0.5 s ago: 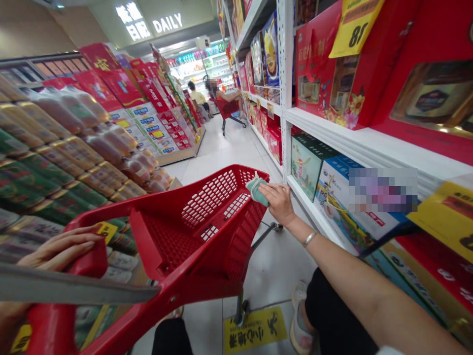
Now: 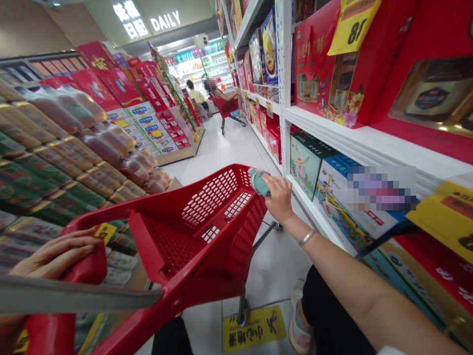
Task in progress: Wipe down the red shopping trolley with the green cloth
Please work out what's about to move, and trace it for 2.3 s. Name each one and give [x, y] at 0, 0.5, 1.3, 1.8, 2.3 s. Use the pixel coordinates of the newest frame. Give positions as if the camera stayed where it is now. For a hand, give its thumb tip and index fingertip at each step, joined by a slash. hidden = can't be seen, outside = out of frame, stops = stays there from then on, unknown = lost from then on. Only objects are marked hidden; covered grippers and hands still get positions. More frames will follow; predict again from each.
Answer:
green cloth: [259, 182] [215, 262] [267, 187] [220, 252] [234, 224]
right hand: [268, 190]/[258, 179] [229, 268]/[219, 272] [277, 192]/[267, 184] [235, 256]/[222, 256] [247, 230]/[234, 228]

